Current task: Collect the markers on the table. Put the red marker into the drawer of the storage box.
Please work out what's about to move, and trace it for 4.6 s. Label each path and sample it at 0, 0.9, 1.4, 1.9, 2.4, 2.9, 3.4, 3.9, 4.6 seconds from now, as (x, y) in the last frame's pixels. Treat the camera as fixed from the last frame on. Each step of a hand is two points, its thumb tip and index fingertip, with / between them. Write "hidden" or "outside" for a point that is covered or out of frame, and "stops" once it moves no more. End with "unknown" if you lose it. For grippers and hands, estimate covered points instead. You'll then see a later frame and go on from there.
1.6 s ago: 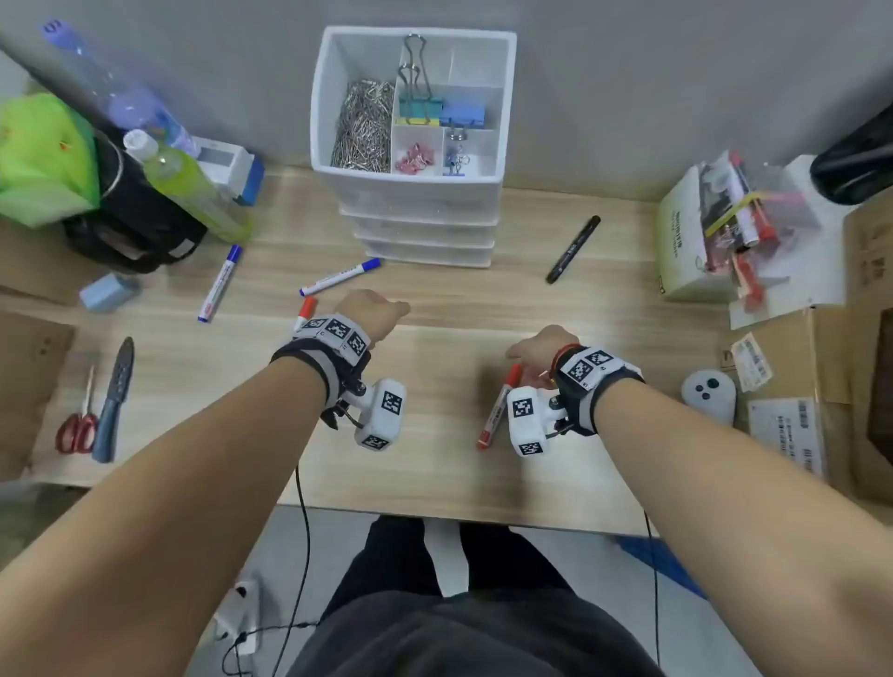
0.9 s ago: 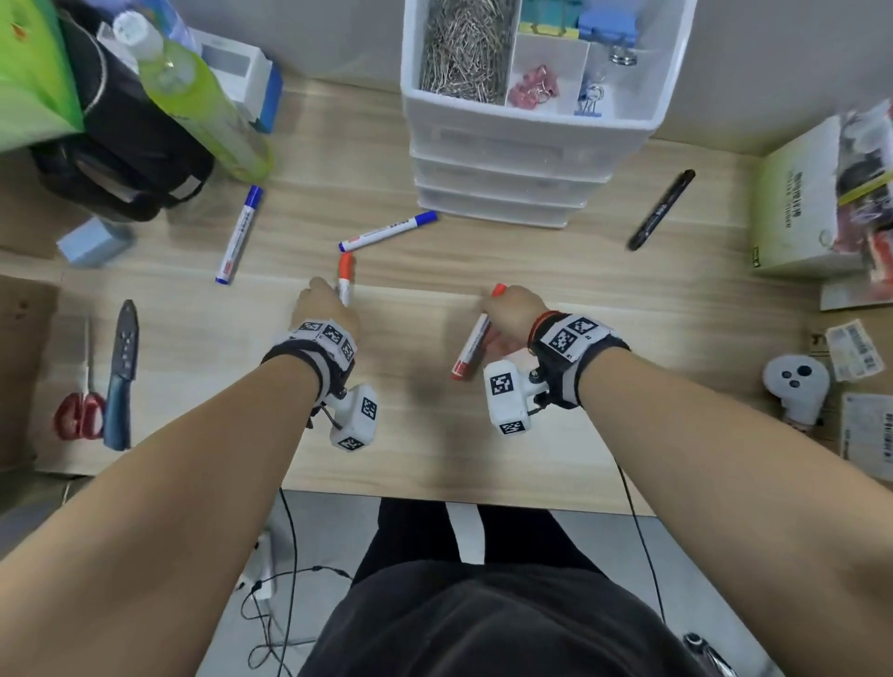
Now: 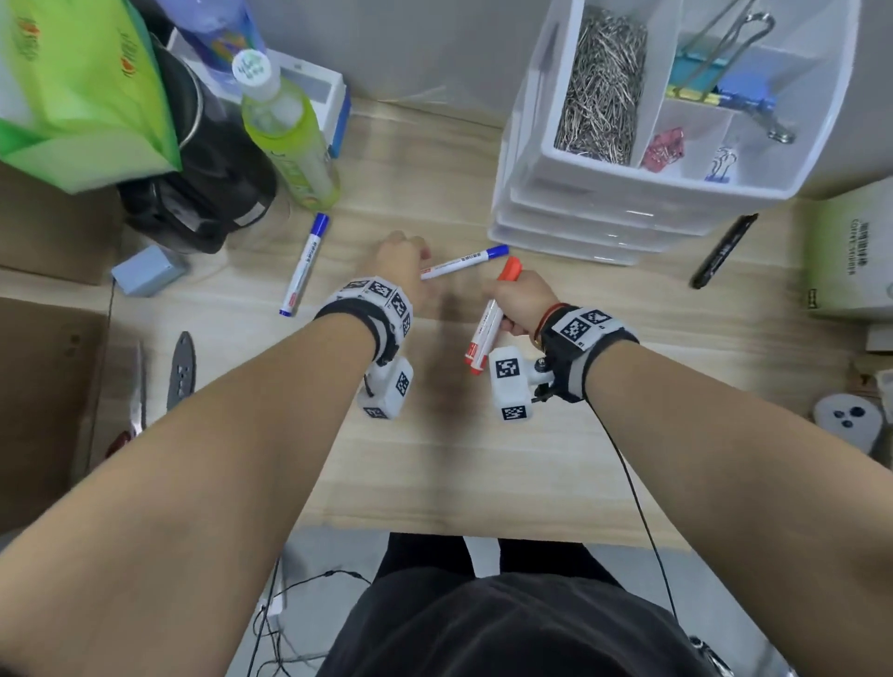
red-capped white marker: (490, 324) (470, 319) (548, 327) (657, 338) (599, 327) (582, 316) (469, 179) (501, 121) (520, 185)
red-capped white marker: (491, 311) (463, 309) (563, 320) (693, 334) (642, 318) (623, 320) hidden hidden hidden
blue-capped white marker: (462, 262) (459, 304) (525, 306) (629, 311) (581, 296) (560, 286) (440, 138) (482, 73) (503, 143)
blue-capped white marker: (304, 264) (325, 256) (545, 293) (645, 311) (598, 299) (573, 289) (454, 145) (491, 83) (515, 153)
black marker: (724, 250) (724, 250) (724, 250) (724, 250) (720, 241) (595, 334) (481, 221) (497, 181) (513, 234)
clear plastic drawer: (614, 209) (614, 209) (614, 209) (614, 209) (614, 209) (614, 209) (630, 206) (636, 235) (671, 258)
left hand: (426, 280)/(424, 253) (320, 289)/(304, 270) (544, 324)/(559, 332) (670, 341)/(672, 339) (621, 331)/(609, 329) (617, 325)/(605, 324) (519, 181)/(485, 194) (544, 126)/(491, 148) (552, 218)/(531, 213)
right hand: (485, 294)/(492, 307) (457, 282)/(465, 300) (534, 276)/(542, 304) (656, 272)/(643, 340) (702, 281)/(699, 289) (586, 383)/(591, 382) (610, 236)/(613, 243) (607, 283)/(599, 287) (605, 289)/(615, 319)

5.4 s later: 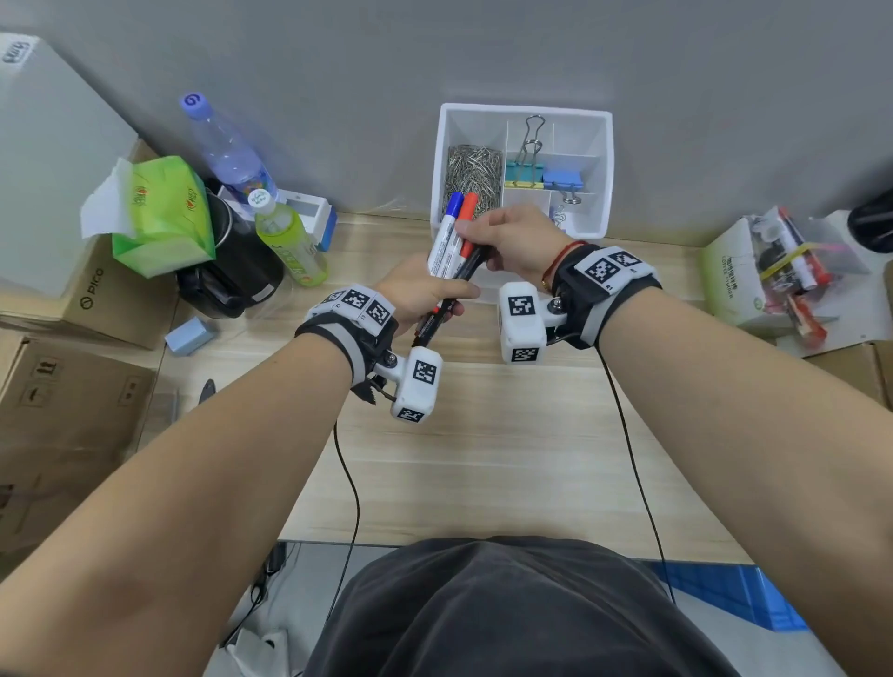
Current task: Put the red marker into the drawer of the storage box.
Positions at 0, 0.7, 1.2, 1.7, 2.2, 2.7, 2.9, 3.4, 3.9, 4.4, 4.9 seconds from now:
red-capped white marker: (455, 246) (472, 220) (492, 238) (493, 222) (488, 265) (512, 282) (512, 291) (473, 293) (466, 284) (457, 283) (461, 273)
red-capped white marker: hidden (462, 253) (443, 257) (460, 231) (470, 278) (501, 279) (503, 292) (464, 281) (454, 283) (446, 282) (450, 273)
blue-capped white marker: (442, 239) (433, 238) (430, 227) (425, 228) (391, 244) (397, 250) (401, 251) (405, 260) (405, 259) (409, 267) (406, 253)
blue-capped white marker: hidden hidden (442, 238) (436, 236) (405, 249) (409, 254) (411, 253) (413, 261) (414, 262) (416, 269) (414, 255)
black marker: (452, 295) (437, 295) (426, 292) (425, 290) (386, 298) (395, 303) (398, 303) (401, 307) (400, 308) (401, 312) (402, 299)
left hand: (481, 295)/(470, 276) (471, 298)/(462, 280) (460, 294)/(444, 284) (455, 288)/(450, 279) (431, 279)/(401, 292) (435, 283)/(414, 300) (442, 290)/(413, 295) (439, 295)/(423, 297) (438, 294)/(422, 296) (437, 278)/(422, 297) (434, 270)/(420, 285)
right hand: (455, 227)/(462, 246) (474, 225)/(482, 210) (485, 210)/(484, 220) (480, 196)/(483, 209) (472, 247)/(481, 254) (513, 265)/(518, 268) (511, 278)/(514, 287) (465, 290)/(476, 278) (454, 286)/(471, 272) (452, 290)/(465, 270) (486, 312)/(493, 288)

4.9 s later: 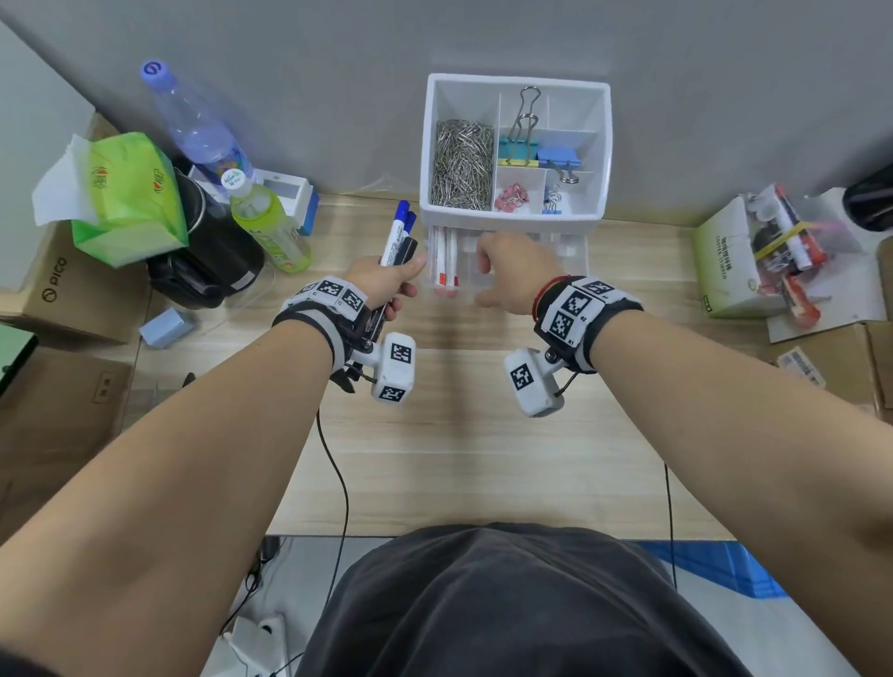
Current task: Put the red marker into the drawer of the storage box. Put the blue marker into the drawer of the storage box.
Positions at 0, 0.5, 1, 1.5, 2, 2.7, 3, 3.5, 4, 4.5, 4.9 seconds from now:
blue-capped white marker: (393, 237) (371, 205) (380, 180) (383, 206) (388, 276) (400, 253) (391, 262) (457, 281) (498, 306) (465, 284) (466, 288)
blue-capped white marker: (402, 240) (379, 207) (389, 180) (390, 206) (394, 274) (406, 254) (397, 263) (464, 285) (504, 302) (474, 281) (437, 284)
black marker: (391, 286) (389, 257) (396, 239) (393, 260) (391, 322) (404, 299) (396, 313) (437, 332) (385, 292) (400, 297) (400, 297)
clear plastic drawer: (505, 262) (508, 245) (508, 235) stops
clear plastic drawer: hidden (499, 262) (499, 262) (499, 262) (496, 262) (496, 277) (496, 295) stops
left hand: (424, 255)/(410, 271) (406, 217)/(403, 231) (425, 234)/(407, 227) (422, 242)/(405, 247) (411, 292)/(402, 306) (432, 278)/(417, 286) (419, 271)/(407, 295) (477, 324)/(459, 318) (421, 295)/(406, 304) (435, 306)/(418, 309) (436, 306)/(417, 309)
right hand: (479, 299)/(486, 273) (502, 268)/(501, 274) (499, 266)/(495, 244) (493, 294)/(493, 286) (476, 273)/(482, 274) (477, 303)/(490, 295) (473, 333)/(493, 330) (455, 270)/(461, 285) (479, 286)/(487, 306) (458, 274)/(469, 271) (448, 283)/(465, 280)

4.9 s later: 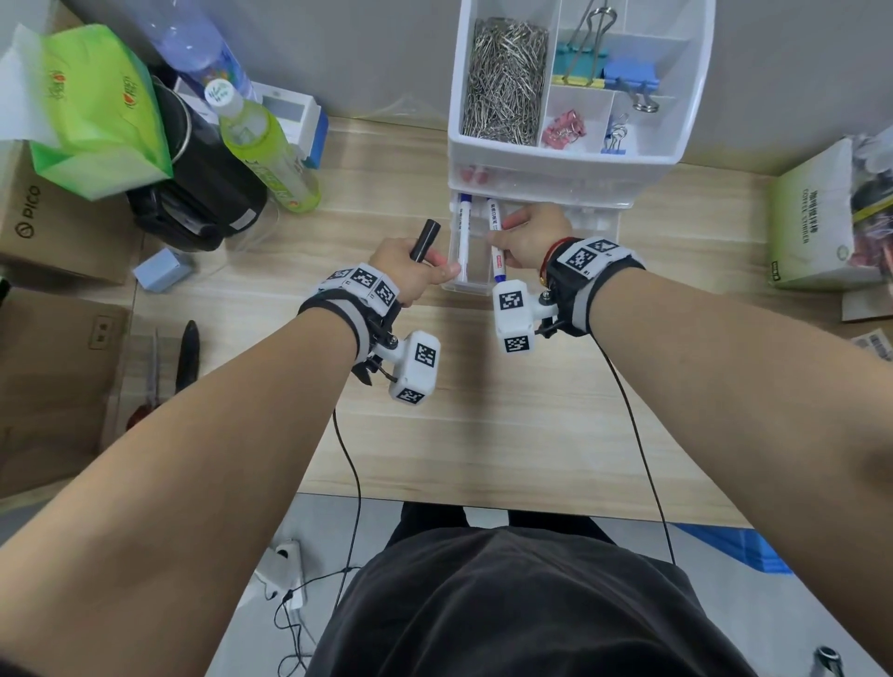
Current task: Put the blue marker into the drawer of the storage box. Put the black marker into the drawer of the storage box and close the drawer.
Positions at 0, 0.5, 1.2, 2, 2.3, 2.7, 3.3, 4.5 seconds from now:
blue-capped white marker: (497, 241) (474, 240) (478, 233) hidden hidden hidden hidden hidden
black marker: (420, 250) (420, 248) (426, 240) (422, 221) (432, 219) (435, 208) (431, 222) (479, 232)
clear plastic drawer: (533, 250) (533, 250) (537, 245) (541, 213) stops
clear plastic drawer: (527, 231) (527, 231) (527, 231) (527, 231) (527, 231) (527, 231) (531, 237) (532, 251)
left hand: (461, 263)/(439, 265) (461, 262)/(440, 267) (458, 250)/(442, 253) (454, 210)/(444, 213) (459, 212)/(452, 193) (463, 199)/(456, 193) (463, 224)/(441, 223) (488, 233)/(483, 245)
right hand: (476, 235)/(496, 231) (477, 247)/(478, 235) (539, 296)/(557, 308) (536, 261)/(538, 248) (530, 267)/(540, 267) (537, 257)/(550, 248) (522, 256)/(519, 258) (570, 266)/(567, 264)

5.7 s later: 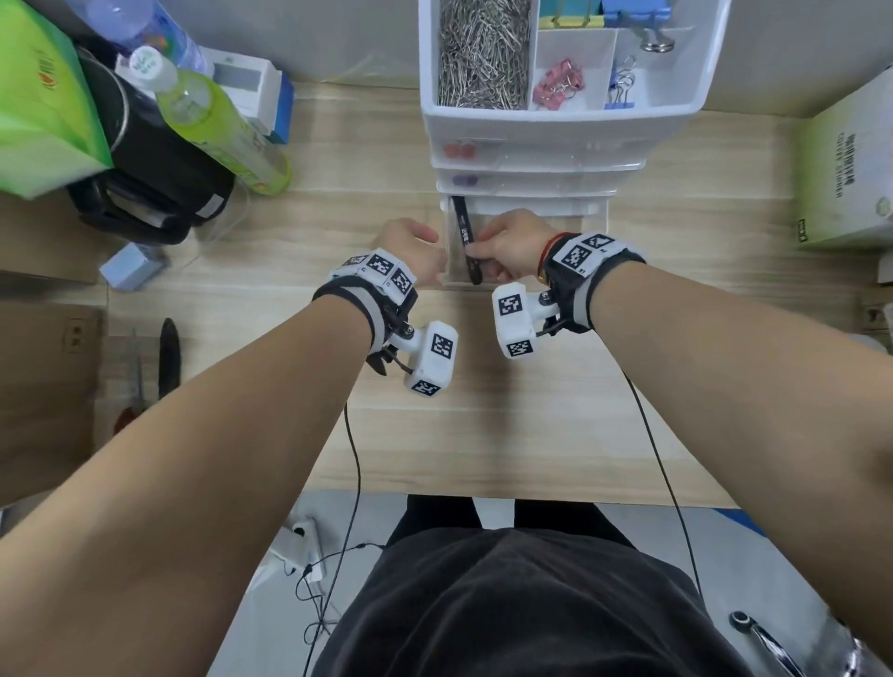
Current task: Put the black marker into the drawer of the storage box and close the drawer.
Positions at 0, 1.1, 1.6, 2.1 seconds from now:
black marker: (467, 240) (457, 238) (460, 224) hidden
clear plastic drawer: (526, 246) (526, 246) (525, 231) (525, 207)
left hand: (450, 261)/(446, 244) (459, 290)/(421, 183) (457, 263)/(424, 172) (451, 199)/(422, 177)
right hand: (467, 252)/(478, 254) (617, 242)/(623, 223) (571, 259)/(621, 185) (576, 212)/(612, 169)

